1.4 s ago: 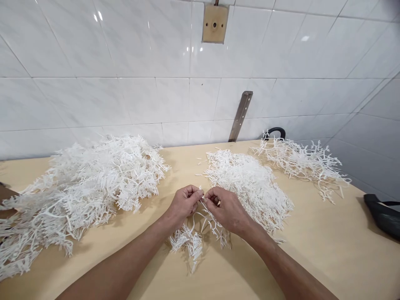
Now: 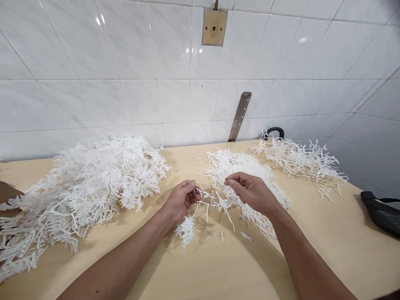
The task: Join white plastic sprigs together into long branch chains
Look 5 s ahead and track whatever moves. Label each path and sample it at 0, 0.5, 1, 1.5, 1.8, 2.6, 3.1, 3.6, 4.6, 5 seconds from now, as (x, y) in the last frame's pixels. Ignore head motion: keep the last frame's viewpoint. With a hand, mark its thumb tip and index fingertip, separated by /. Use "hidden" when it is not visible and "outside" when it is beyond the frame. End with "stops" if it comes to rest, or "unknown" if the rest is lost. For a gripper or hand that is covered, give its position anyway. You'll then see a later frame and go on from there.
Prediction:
bushy white plastic sprig: (186, 227) (182, 218) (183, 218) (188, 219) (195, 208) (189, 198) (187, 193) (188, 188) (196, 187) (200, 185)
bare white plastic stem: (216, 203) (201, 187) (205, 187) (209, 189) (215, 186) (194, 165) (196, 171) stops
tiny white plastic twig: (222, 238) (222, 238) (241, 184) hidden hidden hidden hidden hidden hidden hidden
left hand: (198, 182)/(197, 189) (183, 176)/(183, 180) (183, 175)/(183, 179) (189, 178)/(191, 181) (201, 186)/(197, 176) (197, 178)/(196, 190) (194, 179)/(194, 184) (189, 178)/(192, 179) (196, 184)/(196, 183) (196, 186)/(193, 182)
right hand: (230, 181)/(228, 183) (230, 233)/(223, 235) (230, 181)/(228, 178) (214, 191)/(212, 195) (221, 182)/(218, 189) (200, 161)/(197, 164) (198, 165)/(194, 154) (203, 166)/(198, 166) (201, 184)/(198, 185) (203, 179)/(204, 189)

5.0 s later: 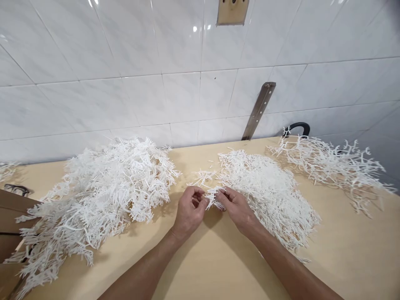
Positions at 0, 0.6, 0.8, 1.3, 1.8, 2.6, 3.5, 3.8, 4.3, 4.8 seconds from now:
bushy white plastic sprig: (213, 198) (209, 198) (209, 201) (202, 203) (211, 205) (208, 206) (206, 206) stops
left hand: (209, 200)/(205, 195) (209, 196)/(207, 196) (206, 192)/(204, 197) (201, 189)/(199, 193) (209, 197)/(208, 196) (210, 195)/(206, 201) (212, 196)/(207, 203) stops
right hand: (216, 191)/(217, 201) (209, 196)/(213, 202) (209, 198)/(211, 200) (207, 204)/(207, 207) (212, 196)/(211, 201) (216, 194)/(217, 202) (217, 196)/(215, 200) (215, 197)/(215, 201) (216, 198)/(218, 205) (217, 199)/(216, 204)

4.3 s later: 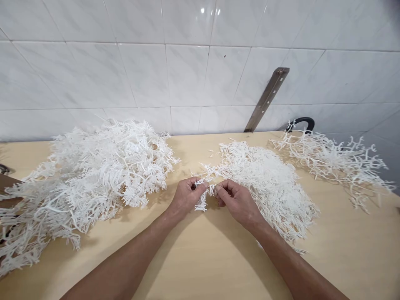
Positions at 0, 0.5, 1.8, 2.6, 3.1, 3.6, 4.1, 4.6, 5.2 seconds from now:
right hand: (216, 186)/(217, 194) (218, 187)/(216, 193) (245, 174)/(242, 176) (219, 187)/(214, 188) (216, 187)/(213, 189) (218, 186)/(215, 190) (219, 184)/(217, 188) (261, 170)/(262, 170) (214, 190)/(211, 188)

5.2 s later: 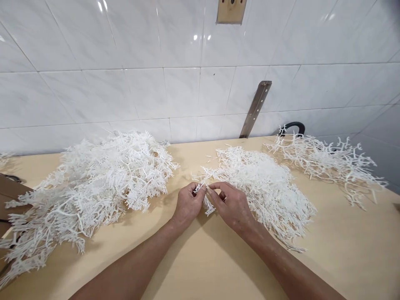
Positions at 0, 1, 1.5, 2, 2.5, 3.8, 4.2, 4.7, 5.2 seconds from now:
right hand: (211, 191)/(209, 189) (214, 189)/(214, 192) (243, 170)/(242, 173) (233, 179)/(230, 177) (212, 189)/(208, 190) (213, 190)/(212, 193) (212, 190)/(212, 197) (213, 193)/(211, 198) (212, 194)/(213, 199)

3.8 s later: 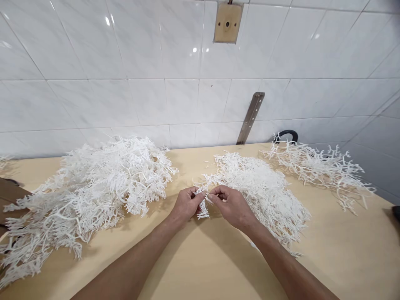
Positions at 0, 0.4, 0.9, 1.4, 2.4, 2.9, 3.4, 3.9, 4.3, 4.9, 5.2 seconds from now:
right hand: (211, 195)/(210, 198) (210, 195)/(210, 202) (211, 198)/(209, 202) (210, 198)/(211, 204) (208, 193)/(210, 202) (206, 197)/(210, 207) (208, 203)/(209, 207) (209, 195)/(212, 199) (206, 198)/(206, 202) (207, 202)/(209, 208) (208, 204)/(207, 208)

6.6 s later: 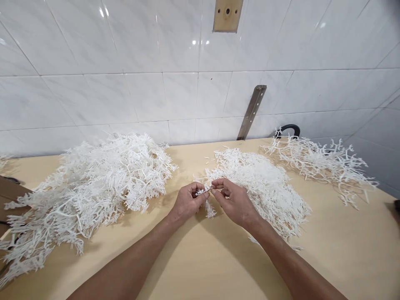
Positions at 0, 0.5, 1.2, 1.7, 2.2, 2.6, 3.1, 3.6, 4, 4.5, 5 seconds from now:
bushy white plastic sprig: (208, 203) (209, 204) (210, 201) (207, 197) (206, 195) (205, 192) (204, 195) (201, 197) (199, 197) (201, 204) (203, 203)
left hand: (212, 193)/(207, 194) (213, 192)/(204, 196) (207, 185)/(200, 192) (206, 183)/(203, 195) (209, 184)/(205, 188) (210, 185)/(206, 187) (205, 183)/(201, 187) (207, 187)/(200, 192) (205, 190)/(198, 190) (210, 198)/(205, 200) (209, 197)/(207, 201)
right hand: (213, 190)/(211, 187) (209, 193)/(208, 193) (210, 189)/(211, 193) (210, 190)/(211, 195) (212, 190)/(209, 192) (212, 190)/(209, 192) (207, 193)/(204, 197) (211, 198)/(212, 207) (214, 193)/(207, 190) (213, 188)/(207, 186) (210, 192)/(212, 201)

